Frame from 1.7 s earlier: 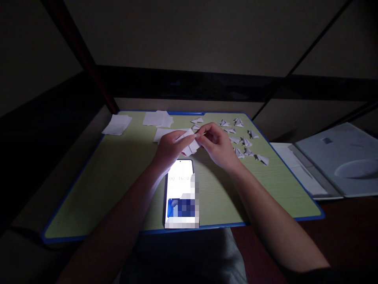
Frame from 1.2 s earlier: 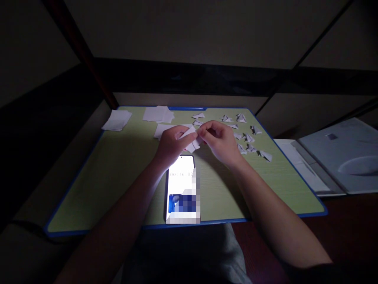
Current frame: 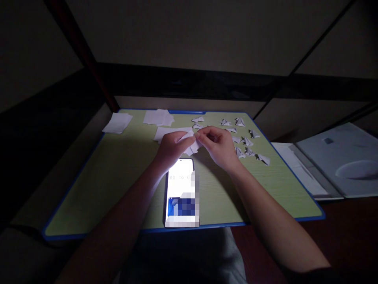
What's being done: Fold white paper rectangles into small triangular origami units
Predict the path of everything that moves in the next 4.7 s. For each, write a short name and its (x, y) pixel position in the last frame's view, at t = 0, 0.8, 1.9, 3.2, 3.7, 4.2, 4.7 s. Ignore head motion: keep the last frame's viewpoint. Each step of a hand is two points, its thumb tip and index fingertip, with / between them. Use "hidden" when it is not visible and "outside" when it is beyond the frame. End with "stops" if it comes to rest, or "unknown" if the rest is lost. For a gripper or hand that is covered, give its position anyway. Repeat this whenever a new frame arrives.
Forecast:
left hand: (195, 139)/(190, 147) (193, 138)/(191, 147) (193, 140)/(191, 146) (193, 139)/(192, 141) stops

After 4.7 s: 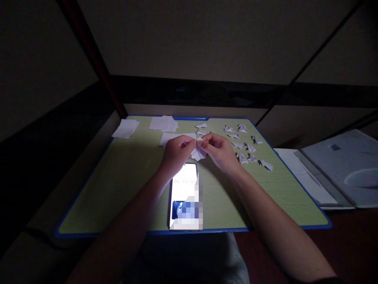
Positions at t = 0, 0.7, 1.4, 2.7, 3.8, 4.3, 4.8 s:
right hand: (197, 143)/(201, 145) (202, 144)/(197, 139) (202, 145)/(193, 141) (201, 146)/(194, 145) (199, 143)/(199, 145) (201, 141)/(203, 139) (198, 142)/(201, 142)

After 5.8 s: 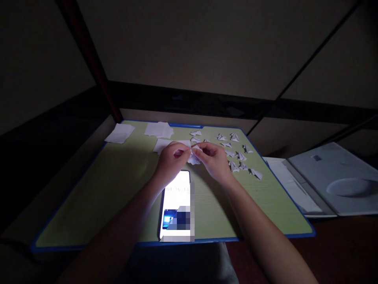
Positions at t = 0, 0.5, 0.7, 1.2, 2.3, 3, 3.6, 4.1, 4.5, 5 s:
right hand: (192, 151)/(191, 151) (190, 155)/(189, 153) (190, 156)/(189, 153) (190, 157)/(195, 147) (189, 156)/(195, 156) (192, 153)/(197, 156) (195, 153)/(194, 152) (194, 152)/(195, 154) stops

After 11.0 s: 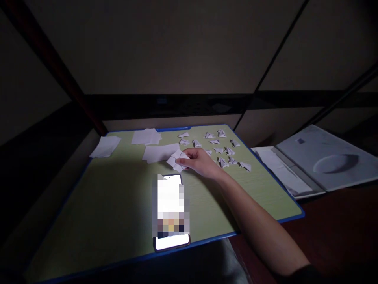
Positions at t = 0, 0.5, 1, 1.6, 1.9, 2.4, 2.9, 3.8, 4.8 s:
partly folded white paper: (178, 160) (176, 160) (178, 164) (179, 159) (183, 154) (176, 159) (176, 163) stops
right hand: (176, 162)/(182, 165) (174, 163)/(179, 164) (175, 164)/(181, 167) (177, 159)/(182, 162) (180, 155)/(185, 159) (175, 162)/(178, 164) (174, 165)/(179, 167) (175, 159)/(182, 164) (174, 160)/(181, 164)

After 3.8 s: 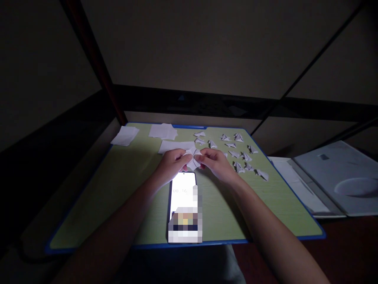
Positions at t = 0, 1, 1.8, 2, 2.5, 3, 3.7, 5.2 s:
partly folded white paper: (193, 159) (193, 159) (191, 160) (190, 160) (191, 160) (191, 159) (186, 161) (190, 151)
left hand: (191, 157)/(189, 163) (191, 156)/(190, 160) (194, 155)/(191, 159) (192, 155)/(190, 159) (194, 154)/(190, 159) (193, 154)/(189, 157) (190, 154)/(185, 159) (151, 121)/(151, 133)
right hand: (194, 156)/(198, 162) (193, 157)/(197, 161) (192, 156)/(197, 161) (191, 156)/(195, 161) (192, 155)/(196, 159) (192, 155)/(196, 159) (189, 154)/(194, 161) (194, 141)/(194, 144)

